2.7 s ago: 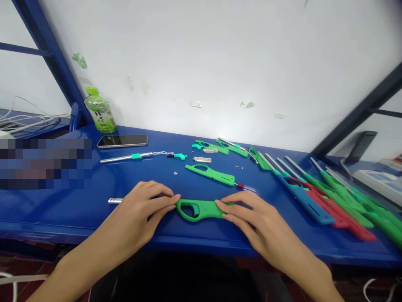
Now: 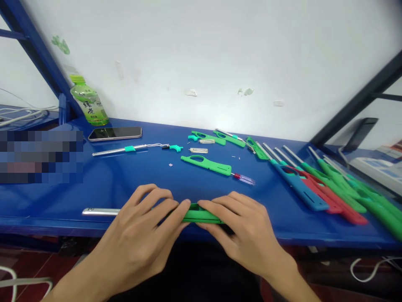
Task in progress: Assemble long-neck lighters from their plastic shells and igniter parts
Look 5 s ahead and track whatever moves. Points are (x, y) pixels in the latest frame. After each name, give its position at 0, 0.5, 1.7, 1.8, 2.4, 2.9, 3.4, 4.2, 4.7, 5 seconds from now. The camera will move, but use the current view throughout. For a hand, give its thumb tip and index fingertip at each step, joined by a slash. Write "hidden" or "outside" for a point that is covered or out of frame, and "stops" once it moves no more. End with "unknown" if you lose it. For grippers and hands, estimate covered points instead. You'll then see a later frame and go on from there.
green lighter body with long metal neck: (187, 218) (191, 220) (186, 213) (188, 213) (185, 211) (186, 216) (186, 215) (181, 205) (178, 206) (179, 211)
green plastic shell cover half: (205, 213) (206, 215) (208, 211) (209, 207) (206, 207) (206, 212) (207, 210) (205, 204) (207, 205) (208, 207)
left hand: (181, 217)/(191, 204) (184, 217)/(197, 205) (178, 211)/(189, 201) (175, 209)/(187, 204) (175, 206)/(188, 196) (176, 214)/(189, 207) (177, 208)/(188, 203) (173, 210)/(179, 176) (145, 204)/(176, 195) (136, 211)/(177, 198)
right hand: (201, 220)/(198, 206) (201, 224)/(200, 207) (205, 222)/(201, 212) (206, 219)/(202, 202) (208, 223)/(205, 203) (208, 224)/(203, 208) (208, 218)/(203, 205) (220, 214)/(209, 203) (220, 214)/(211, 205) (216, 215)/(209, 203)

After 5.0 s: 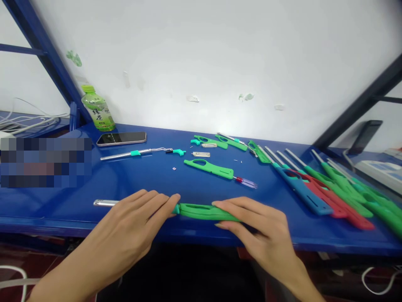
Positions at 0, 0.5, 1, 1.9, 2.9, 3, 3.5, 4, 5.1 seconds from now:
green lighter body with long metal neck: (183, 213) (184, 224) (188, 221) (188, 214) (190, 207) (190, 207) (191, 208) (193, 207) (201, 203)
green plastic shell cover half: (211, 210) (214, 223) (216, 213) (216, 211) (216, 206) (216, 206) (217, 205) (223, 193) (268, 179)
left hand: (142, 214)/(181, 201) (151, 224)/(182, 214) (155, 222)/(189, 208) (168, 212)/(180, 205) (183, 204)/(189, 201) (183, 205)/(188, 202) (185, 203)/(187, 203) (186, 202)/(186, 204) (223, 206)/(231, 197)
right hand: (219, 218)/(212, 206) (223, 230)/(215, 218) (218, 223)/(215, 213) (218, 216)/(209, 201) (217, 215)/(212, 199) (217, 213)/(212, 199) (219, 213)/(212, 200) (227, 202)/(223, 189) (264, 178)/(256, 170)

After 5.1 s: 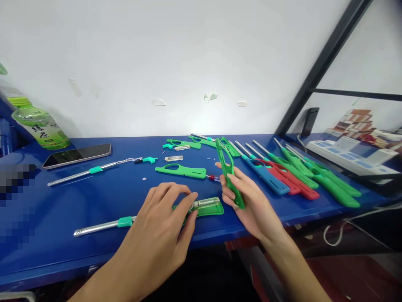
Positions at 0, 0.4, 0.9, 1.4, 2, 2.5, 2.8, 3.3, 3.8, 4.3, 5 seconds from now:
green lighter body with long metal neck: (170, 213) (170, 212) (172, 214) (172, 214) (173, 213) (175, 214) (181, 215) (177, 213) (172, 215) stops
green plastic shell cover half: (230, 174) (237, 175) (223, 188) (223, 191) (223, 180) (209, 180) (205, 182) (206, 184) stops
left hand: (192, 210)/(201, 199) (195, 210)/(204, 203) (195, 211)/(202, 200) (196, 211)/(199, 205) (194, 213)/(199, 206) (196, 215)/(198, 206) (196, 213)/(198, 207) (195, 219)/(193, 195) (164, 211)/(177, 211) (166, 206)/(169, 208) (167, 209)/(167, 213)
right hand: (226, 174)/(220, 168) (220, 186)/(220, 187) (210, 199)/(209, 196) (210, 199)/(210, 198) (212, 194)/(214, 198) (209, 209)/(218, 207) (208, 207)/(220, 206) (206, 204)/(220, 203) (208, 205)/(219, 206) stops

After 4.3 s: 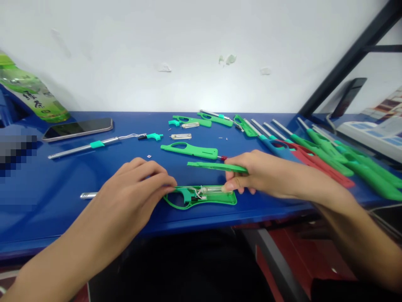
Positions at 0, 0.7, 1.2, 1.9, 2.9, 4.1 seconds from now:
green lighter body with long metal neck: (178, 195) (179, 196) (183, 197) (187, 198) (184, 198) (176, 202)
green plastic shell cover half: (218, 167) (217, 167) (217, 167) (214, 164) (218, 164) (193, 187)
left hand: (172, 186)/(175, 188) (172, 188)/(173, 193) (157, 190)/(172, 194) (174, 185)/(175, 196) (164, 201)/(176, 206) (172, 194)/(175, 193)
right hand: (219, 187)/(232, 190) (219, 190)/(232, 190) (218, 190)/(231, 191) (216, 194)/(228, 187) (215, 194)/(228, 189) (199, 190)/(193, 195)

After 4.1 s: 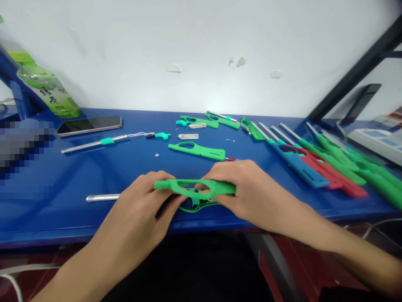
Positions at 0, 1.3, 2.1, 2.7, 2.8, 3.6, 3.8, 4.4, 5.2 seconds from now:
green plastic shell cover half: (201, 188) (216, 221) (215, 224) (215, 226) (214, 227) (216, 218) stops
left hand: (182, 193)/(184, 193) (179, 194)/(184, 198) (180, 195)/(185, 198) (173, 196)/(179, 193) (175, 197)/(184, 189) (183, 198)/(196, 197) (182, 199)/(196, 200) (174, 203)/(195, 201) (177, 205)/(194, 205)
right hand: (207, 191)/(201, 195) (236, 214)/(192, 199) (242, 218)/(196, 198) (244, 219)/(197, 196) (244, 219)/(196, 196) (237, 210)/(196, 197) (238, 212)/(195, 197) (240, 214)/(198, 198) (242, 215)/(198, 197)

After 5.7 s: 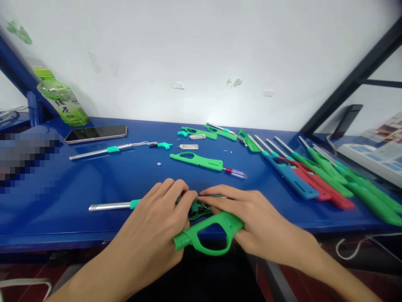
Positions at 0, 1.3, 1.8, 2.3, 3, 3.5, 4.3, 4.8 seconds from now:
green lighter body with long metal neck: (190, 207) (191, 207) (190, 207) (190, 207) (190, 206) (190, 207) (187, 206) (180, 209)
green plastic shell cover half: (216, 230) (216, 235) (216, 233) (215, 233) (219, 232) (213, 233) (241, 184) (208, 199)
left hand: (174, 215)/(194, 209) (184, 209)/(196, 206) (179, 208)/(196, 204) (180, 208)/(194, 208) (173, 216)/(195, 207) (177, 213)/(194, 206) (182, 204)/(198, 189) (170, 201)/(186, 189)
right hand: (236, 222)/(195, 204) (238, 226)/(194, 201) (236, 225)/(195, 200) (236, 224)/(195, 200) (240, 225)/(199, 201) (241, 227)/(198, 201) (235, 190)/(231, 170) (203, 220)/(198, 189)

